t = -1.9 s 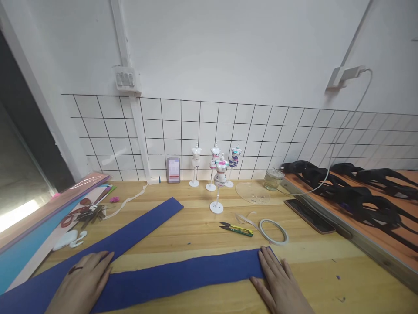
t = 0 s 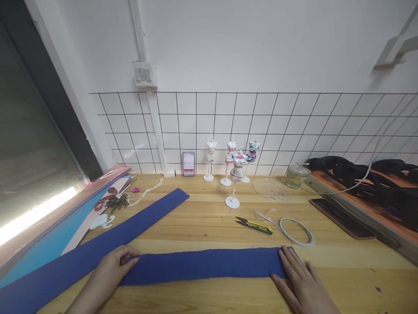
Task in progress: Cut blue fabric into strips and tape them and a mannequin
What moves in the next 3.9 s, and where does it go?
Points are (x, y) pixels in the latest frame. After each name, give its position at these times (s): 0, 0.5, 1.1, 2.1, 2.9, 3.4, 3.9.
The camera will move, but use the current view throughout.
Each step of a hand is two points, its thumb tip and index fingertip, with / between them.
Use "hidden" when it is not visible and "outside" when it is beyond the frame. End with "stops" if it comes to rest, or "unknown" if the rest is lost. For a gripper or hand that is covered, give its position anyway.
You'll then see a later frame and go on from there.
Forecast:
short blue fabric strip: (202, 264) (205, 255) (206, 254) (209, 254) stops
left hand: (139, 256)/(138, 254) (141, 244)/(138, 252) (139, 241)/(138, 246) (196, 287)/(199, 250) (195, 277)/(202, 251) (193, 276)/(199, 250) (157, 277)/(157, 245)
right hand: (273, 278)/(277, 255) (273, 271)/(275, 250) (274, 273)/(276, 251) (270, 270)/(274, 248) (219, 283)/(228, 248) (268, 274)/(280, 252) (270, 279)/(280, 254)

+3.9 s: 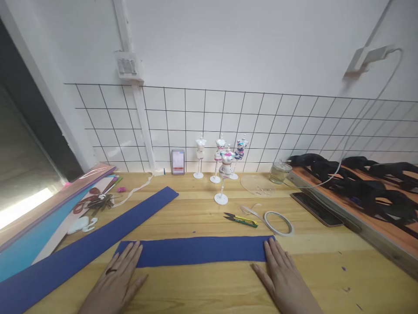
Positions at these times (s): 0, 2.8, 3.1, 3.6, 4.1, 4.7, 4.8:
long blue fabric strip: (100, 239) (125, 270) (124, 268) (119, 273) stops
left hand: (143, 279)/(144, 246) (119, 248)/(122, 239) (150, 273)/(153, 253) (142, 268)/(156, 259) (146, 261)/(149, 251) (148, 258)/(144, 237) (149, 258)/(146, 243)

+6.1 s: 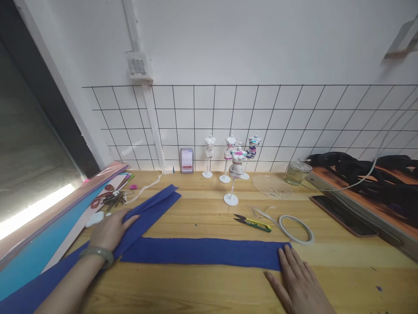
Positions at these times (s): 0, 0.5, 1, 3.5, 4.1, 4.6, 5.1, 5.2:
long blue fabric strip: (108, 242) (105, 244) (91, 250) stops
roll of white tape: (296, 229) (296, 229) (296, 229) (263, 309) (225, 311) (218, 300) (211, 292) (213, 283)
left hand: (138, 214)/(134, 211) (157, 231)/(156, 220) (167, 240)/(167, 220) (181, 306)/outside (146, 291)/(138, 312) (136, 280)/(128, 295) (118, 252)/(108, 265) (121, 249)/(111, 262)
right hand: (270, 281)/(272, 257) (270, 281)/(274, 257) (266, 273)/(277, 250) (254, 311)/(248, 305) (214, 308)/outside unknown

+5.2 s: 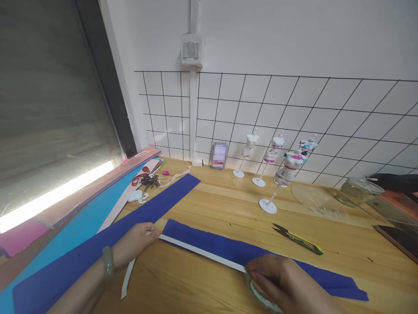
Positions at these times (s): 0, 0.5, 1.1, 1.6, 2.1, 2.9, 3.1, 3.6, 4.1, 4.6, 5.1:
roll of white tape: (266, 295) (270, 285) (269, 287) (269, 287) (268, 287) (268, 291) (267, 292) (270, 288) (276, 294) (283, 302) (289, 311)
left hand: (164, 230)/(154, 240) (164, 230)/(155, 238) (163, 231)/(154, 237) (162, 234)/(153, 237) (161, 234)/(153, 237) (156, 231)/(153, 226) (150, 241)/(163, 227) (150, 257)/(165, 240) (165, 259)/(177, 238) stops
right hand: (253, 275)/(256, 295) (245, 258)/(248, 272) (243, 259)/(260, 274) (242, 259)/(260, 273) (242, 258)/(262, 269) (242, 262)/(261, 273) (241, 260)/(261, 273) (247, 259)/(245, 269) (253, 261)/(242, 257) (258, 270)/(246, 261) (262, 280)/(245, 270)

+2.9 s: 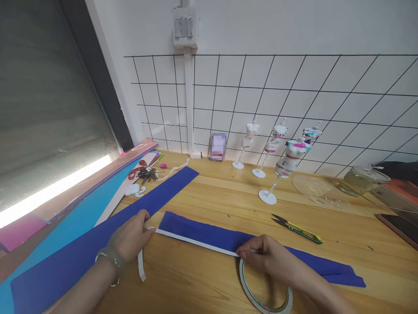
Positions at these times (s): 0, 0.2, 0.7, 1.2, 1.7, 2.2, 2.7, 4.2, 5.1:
roll of white tape: (265, 283) (265, 283) (267, 280) (274, 285) (281, 293) (287, 301) (287, 299) (291, 311) (296, 310)
left hand: (153, 224)/(150, 220) (146, 234)/(160, 220) (147, 249)/(163, 233) (163, 251)/(174, 231) (165, 252)/(175, 230) (165, 251)/(177, 230) (164, 252)/(179, 235) unknown
right hand: (239, 254)/(258, 264) (238, 252)/(258, 264) (244, 251)/(242, 260) (251, 253)/(239, 248) (256, 261)/(243, 252) (260, 272)/(242, 262) (261, 272)/(244, 266) (262, 277)/(249, 279) (279, 279)/(258, 263)

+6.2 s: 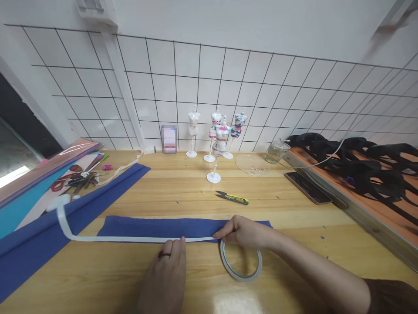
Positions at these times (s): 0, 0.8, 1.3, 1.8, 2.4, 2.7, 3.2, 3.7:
roll of white tape: (240, 257) (241, 261) (241, 261) (241, 262) (250, 256) (260, 250) (270, 245) (270, 247)
left hand: (170, 263)/(184, 238) (179, 263)/(198, 239) (187, 261)/(207, 239) (200, 257)/(211, 239) (203, 254)/(212, 242) (203, 254)/(214, 238) stops
right hand: (222, 240)/(212, 239) (223, 242)/(212, 241) (224, 243)/(212, 240) (225, 243)/(214, 241) (232, 236)/(227, 234) (246, 231)/(240, 230) (264, 236)/(256, 240) (258, 234)/(252, 235)

